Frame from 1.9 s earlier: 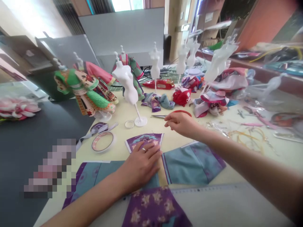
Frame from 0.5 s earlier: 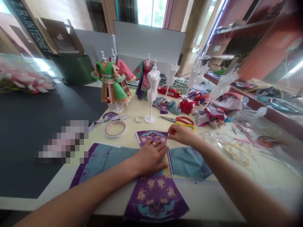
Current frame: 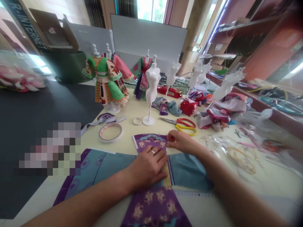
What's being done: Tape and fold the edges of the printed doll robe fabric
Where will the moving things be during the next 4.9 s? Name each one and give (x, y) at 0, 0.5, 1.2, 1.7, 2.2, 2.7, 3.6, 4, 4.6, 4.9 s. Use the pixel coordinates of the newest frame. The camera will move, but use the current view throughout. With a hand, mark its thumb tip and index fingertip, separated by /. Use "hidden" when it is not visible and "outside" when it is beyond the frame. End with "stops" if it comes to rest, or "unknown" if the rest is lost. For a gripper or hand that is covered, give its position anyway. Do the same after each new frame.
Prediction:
left hand: (168, 174)/(169, 158) (168, 176)/(168, 158) (168, 175)/(169, 158) (166, 168)/(169, 159) (164, 148)/(167, 149) (166, 146)/(165, 149) (167, 146)/(165, 149) (167, 145)/(165, 148) (166, 144)/(165, 148) (166, 141)/(165, 145)
right hand: (168, 144)/(169, 142) (166, 142)/(169, 141) (170, 140)/(168, 139) (173, 143)/(169, 145) (172, 158)/(167, 154) (173, 157)/(168, 155) (171, 157)/(168, 155) (171, 158)/(168, 154) (168, 164)/(167, 161) (168, 165)/(166, 160)

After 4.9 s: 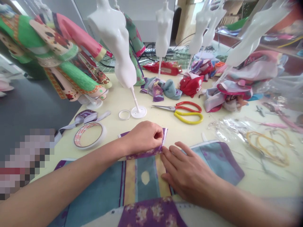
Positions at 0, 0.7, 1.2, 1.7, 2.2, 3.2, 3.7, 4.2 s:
right hand: (164, 172)/(162, 163) (162, 174)/(160, 159) (166, 165)/(164, 156) (159, 165)/(163, 154) (160, 166)/(162, 152) (159, 168)/(164, 157) (159, 168)/(164, 156) (160, 168)/(161, 154)

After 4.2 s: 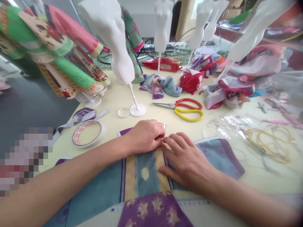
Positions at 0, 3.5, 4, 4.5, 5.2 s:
right hand: (160, 166)/(161, 152) (194, 132)/(188, 129) (196, 131)/(189, 128) (196, 131)/(190, 129) (221, 195)/(208, 184)

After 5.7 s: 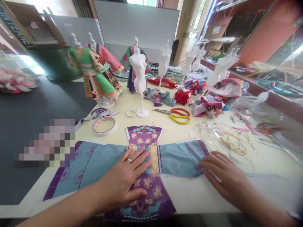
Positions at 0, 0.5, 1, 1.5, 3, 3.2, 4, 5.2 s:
left hand: (145, 192)/(153, 161) (145, 181)/(153, 158) (169, 186)/(171, 162) (179, 186)/(181, 160) (180, 162)/(178, 156) (180, 162)/(177, 156) (177, 154)/(177, 150) (174, 143)/(175, 146)
right hand: (204, 170)/(198, 166) (201, 165)/(195, 162) (214, 160)/(212, 158) (210, 155)/(212, 158) (182, 144)/(181, 147) (181, 143)/(181, 147) (183, 141)/(183, 145) (180, 142)/(176, 138)

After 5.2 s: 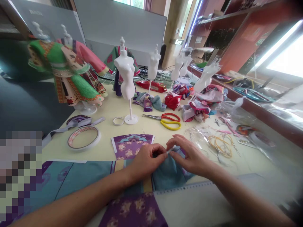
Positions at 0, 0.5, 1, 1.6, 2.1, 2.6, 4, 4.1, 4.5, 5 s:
right hand: (174, 153)/(169, 150) (172, 150)/(170, 148) (173, 147)/(171, 144) (170, 152)/(167, 155) (169, 153)/(167, 157) (171, 152)/(171, 157) (171, 152)/(172, 156) (171, 151)/(171, 154) (169, 149)/(169, 153) (170, 148)/(168, 153)

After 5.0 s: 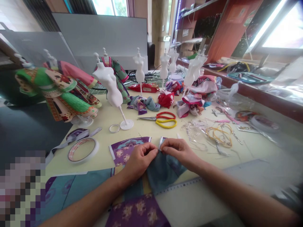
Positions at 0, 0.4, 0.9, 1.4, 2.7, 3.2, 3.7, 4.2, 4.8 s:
left hand: (160, 149)/(160, 155) (160, 151)/(163, 154) (160, 154)/(160, 158) (160, 156)/(162, 159) (160, 153)/(164, 156) (161, 155)/(162, 158) (160, 153)/(164, 155) stops
right hand: (163, 148)/(161, 153) (164, 150)/(159, 150) (165, 153)/(167, 156) (165, 152)/(167, 155) (167, 151)/(169, 154) (166, 154)/(168, 156) (169, 151)/(168, 154) (166, 149)/(165, 151) (164, 152)/(161, 154)

